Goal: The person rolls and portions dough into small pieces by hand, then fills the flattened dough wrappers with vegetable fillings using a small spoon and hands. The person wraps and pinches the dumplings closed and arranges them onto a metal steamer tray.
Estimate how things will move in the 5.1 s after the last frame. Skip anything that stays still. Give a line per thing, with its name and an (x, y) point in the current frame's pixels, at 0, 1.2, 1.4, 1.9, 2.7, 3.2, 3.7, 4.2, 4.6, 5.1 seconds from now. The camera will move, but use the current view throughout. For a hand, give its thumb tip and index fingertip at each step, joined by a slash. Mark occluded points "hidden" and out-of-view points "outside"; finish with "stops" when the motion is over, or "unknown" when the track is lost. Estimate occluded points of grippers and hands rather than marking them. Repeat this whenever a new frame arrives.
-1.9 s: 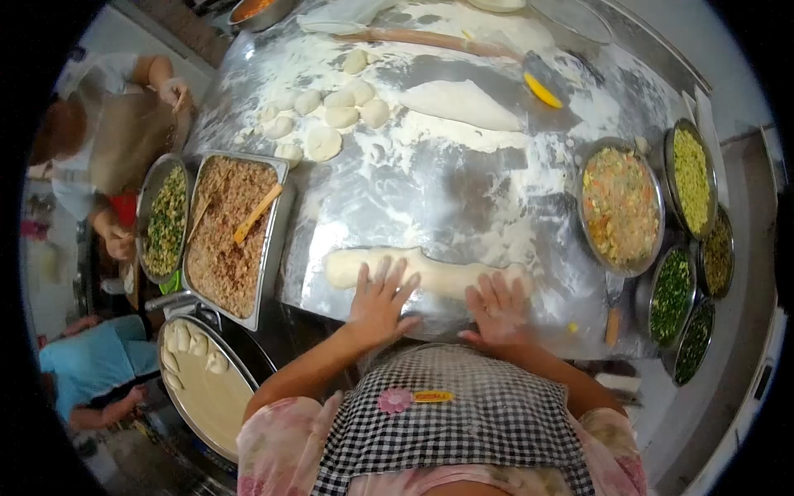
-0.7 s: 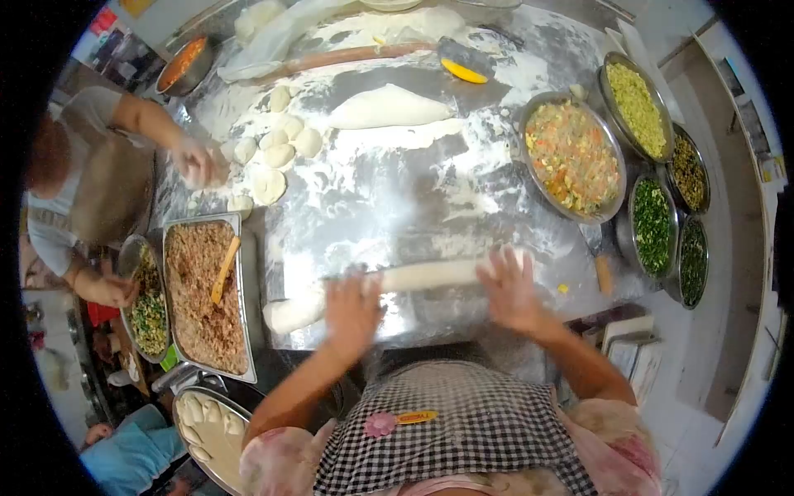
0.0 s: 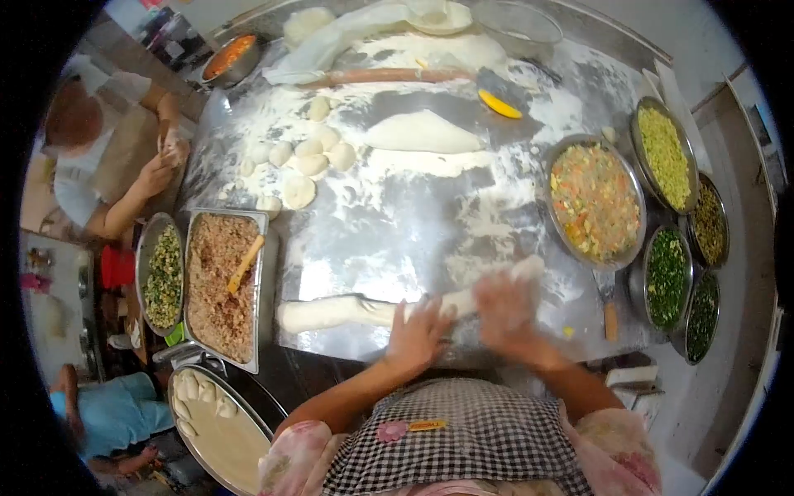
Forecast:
long dough log: (416, 310) (405, 300) (389, 307) (388, 303) (359, 310) (347, 312) (336, 322) (330, 317) (327, 328) (308, 333)
left hand: (445, 341)/(447, 305) (501, 303)/(504, 277) (488, 319)/(495, 302) (479, 305)/(480, 272) (447, 304)/(446, 279) (444, 325)/(443, 285) (406, 338)/(411, 319) (398, 318)/(397, 288) (400, 343)/(395, 321) (367, 329)/(373, 308)
right hand: (478, 312)/(477, 284) (506, 269)/(505, 265) (474, 294)/(476, 283) (495, 265)/(484, 265) (443, 272)/(444, 275) (444, 255)/(443, 253) (397, 285)/(397, 280) (378, 288)/(381, 288) (380, 253)/(384, 248) (333, 309)/(336, 301)

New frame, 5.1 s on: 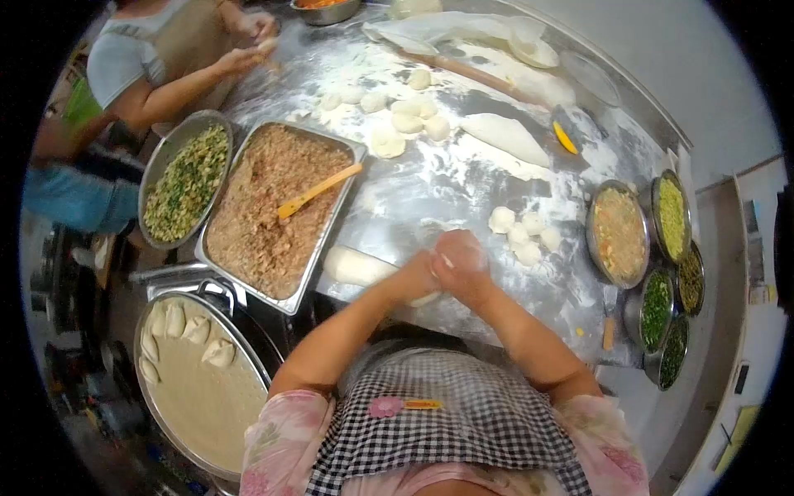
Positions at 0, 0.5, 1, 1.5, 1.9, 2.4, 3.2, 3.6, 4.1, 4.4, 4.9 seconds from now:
long dough log: (388, 275) (393, 273) (474, 284) (464, 294) (473, 281) (475, 281) (463, 283) (462, 297) (459, 276) (451, 293) (473, 280)
left hand: (457, 282)/(460, 265) (389, 290)/(395, 253) (474, 294)/(474, 252) (426, 303)/(432, 269) (521, 303)/(533, 274) (525, 301)/(528, 281) (506, 304)/(509, 274) (500, 331)/(506, 313) (504, 295)/(506, 273) (484, 318)/(487, 300) (496, 297)/(497, 274)
right hand: (438, 252)/(439, 247) (421, 296)/(416, 267) (480, 297)/(500, 266) (491, 325)/(499, 293) (558, 274)/(561, 265) (545, 269)/(543, 271) (522, 270)/(515, 275) (516, 252)/(515, 255) (498, 272)/(499, 263) (481, 264)/(483, 264) (500, 264)/(494, 263)

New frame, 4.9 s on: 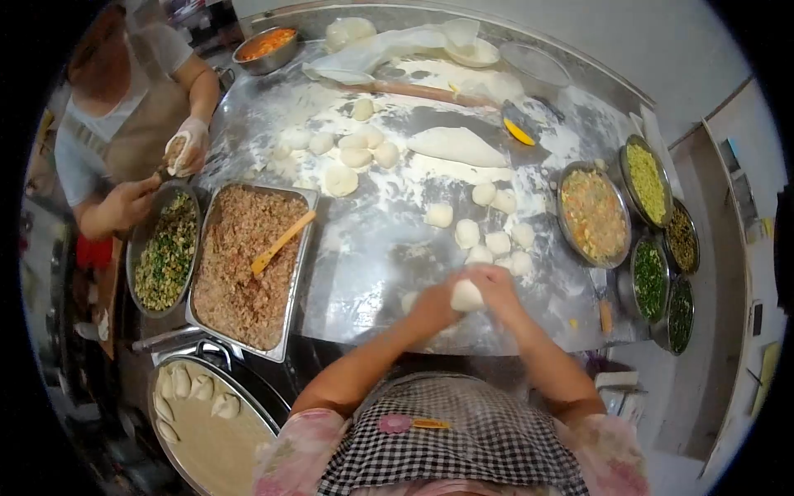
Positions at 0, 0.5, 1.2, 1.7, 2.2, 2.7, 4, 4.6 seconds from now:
long dough log: (444, 299) (443, 313) (410, 319) (426, 294) (459, 331) (484, 296) (483, 322) hidden
small dough piece: hidden hidden (419, 244) (417, 227) stops
left hand: (471, 310)/(469, 287) (472, 327)/(480, 300) (428, 330)/(424, 313) (423, 311)/(426, 265) (476, 338)/(483, 326) (488, 322)/(503, 267) (487, 330)/(500, 309) (440, 234)/(440, 230)
right hand: (465, 278)/(460, 278) (453, 244)/(451, 246) (400, 255)/(402, 249) (427, 267)/(414, 275) (465, 313)/(468, 308) (488, 265)/(473, 265) (454, 255)/(455, 242) (484, 216)/(477, 214)

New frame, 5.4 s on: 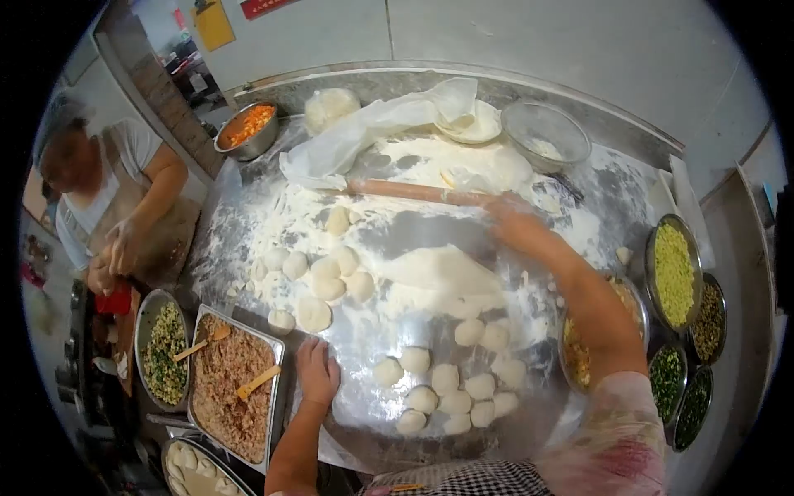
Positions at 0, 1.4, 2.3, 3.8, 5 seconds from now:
thick tapered dough strip: (440, 273) (440, 273) (440, 273) (440, 273) (420, 258)
yellow-handled dough scraper: (515, 211) hidden hidden (544, 261) (544, 261)
wooden rolling pin: (419, 192) (423, 215) (426, 199) stops
left hand: (331, 361)/(324, 346) (330, 360)/(323, 343) (327, 361)/(321, 344) (464, 464)/(472, 437) (413, 352)/(429, 351)
right hand: (491, 229)/(488, 208) (480, 148)/(484, 147) (430, 174)/(428, 157) (477, 425)/(494, 395) (443, 264)/(442, 243)

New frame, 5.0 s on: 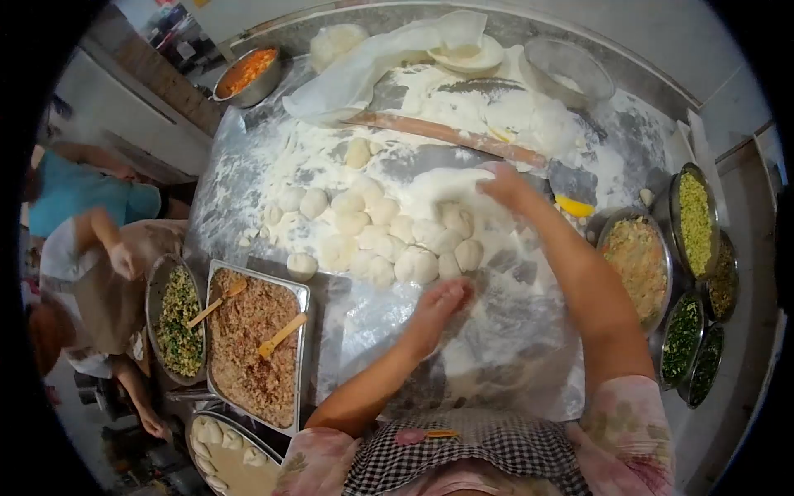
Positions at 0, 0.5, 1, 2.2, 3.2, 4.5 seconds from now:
thick tapered dough strip: (454, 185) (451, 358) (466, 366) (467, 334) (463, 370) (437, 394)
left hand: (455, 285)/(468, 284) (413, 349)/(413, 326) (439, 376)/(453, 348) (400, 309)/(378, 280) (537, 368)/(539, 341) (515, 426)/(529, 402)
right hand: (477, 191)/(475, 170) (509, 378)/(501, 347) (489, 379)/(491, 357) (520, 314)/(532, 283) (550, 343)/(545, 337) (501, 317)/(508, 307)

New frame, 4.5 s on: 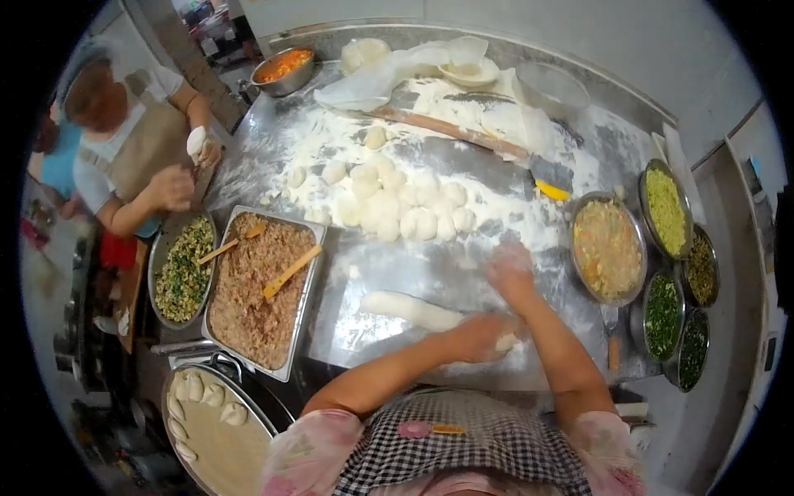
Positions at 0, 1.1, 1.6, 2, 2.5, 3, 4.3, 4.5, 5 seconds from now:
thick tapered dough strip: (434, 317) (432, 317) (426, 327) (435, 316) (454, 332) (423, 334) (461, 358) (447, 336) (464, 361)
left hand: (508, 357)/(520, 334) (477, 325)/(481, 296) (471, 356)/(485, 329) (475, 326)/(479, 302) (472, 338)/(481, 317) (451, 330)/(466, 311) (464, 366)/(472, 338) (450, 350)/(447, 302) (475, 364)/(478, 360)
right hand: (490, 265)/(495, 259) (490, 294)/(481, 298) (462, 274)/(463, 267) (474, 295)/(468, 301) (454, 270)/(458, 268) (426, 318)/(427, 313) (435, 276)/(434, 267) (450, 312)/(437, 313) (474, 337)/(479, 332)

